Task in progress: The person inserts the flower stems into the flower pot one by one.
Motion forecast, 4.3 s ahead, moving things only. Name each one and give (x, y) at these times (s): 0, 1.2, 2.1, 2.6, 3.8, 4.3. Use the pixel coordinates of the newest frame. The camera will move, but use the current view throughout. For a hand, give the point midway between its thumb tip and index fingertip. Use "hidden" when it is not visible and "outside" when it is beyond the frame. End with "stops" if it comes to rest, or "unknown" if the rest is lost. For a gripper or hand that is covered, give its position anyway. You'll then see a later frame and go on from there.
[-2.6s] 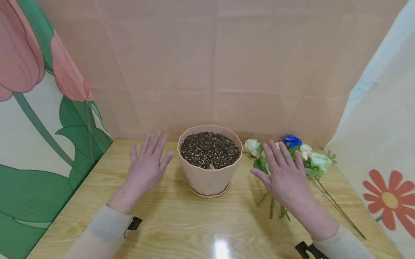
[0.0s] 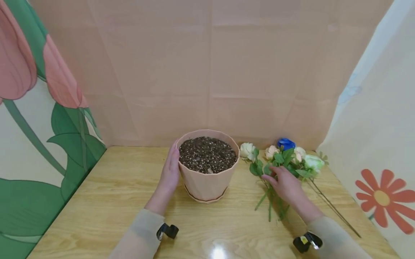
cream white rose: (247, 151) (246, 151) (246, 138) (254, 117) (267, 36) (251, 40)
right hand: (273, 172) (269, 176) (272, 169) (274, 155) (260, 105) (242, 101)

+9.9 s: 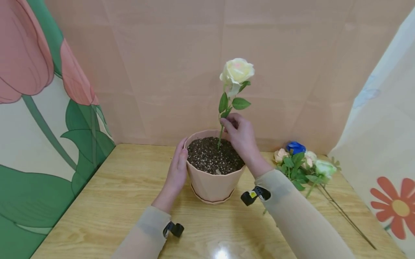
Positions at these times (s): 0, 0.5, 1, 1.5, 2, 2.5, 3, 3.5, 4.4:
right hand: (229, 121) (232, 117) (239, 116) (257, 126) (277, 142) (293, 155) (308, 164) (307, 171) (300, 177)

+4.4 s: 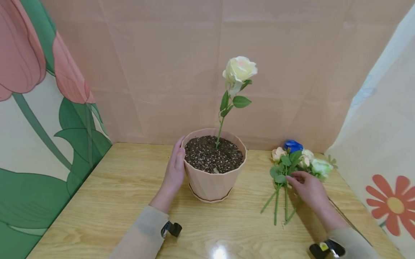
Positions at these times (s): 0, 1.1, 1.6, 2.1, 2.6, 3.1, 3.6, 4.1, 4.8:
blue rose: (293, 146) (292, 147) (292, 146) (292, 142) (296, 130) (307, 104) (328, 62) (333, 31) (284, 56)
right hand: (297, 175) (295, 178) (296, 177) (298, 172) (297, 164) (296, 147) (292, 123) (276, 106) (249, 113)

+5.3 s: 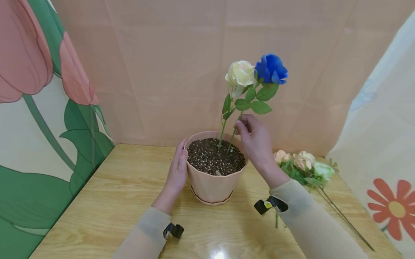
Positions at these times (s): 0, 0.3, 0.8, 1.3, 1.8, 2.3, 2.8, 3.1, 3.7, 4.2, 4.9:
blue rose: (271, 70) (274, 71) (259, 76) (253, 80) (260, 85) stops
right hand: (246, 122) (246, 123) (240, 127) (237, 130) (239, 132) (239, 130) (246, 130) (256, 132) (282, 139) (297, 148) (307, 165)

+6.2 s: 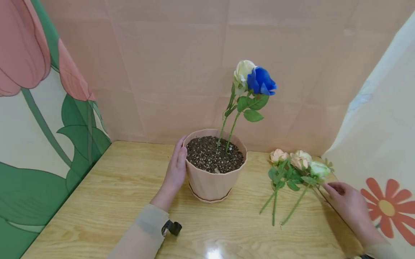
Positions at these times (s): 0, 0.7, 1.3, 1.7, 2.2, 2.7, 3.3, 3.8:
pale green rose: (320, 170) (320, 170) (319, 170) (319, 169) (330, 155) (336, 135) (345, 98) (329, 69)
right hand: (336, 184) (329, 187) (313, 192) (313, 192) (320, 182) (316, 164) (312, 140) (293, 123)

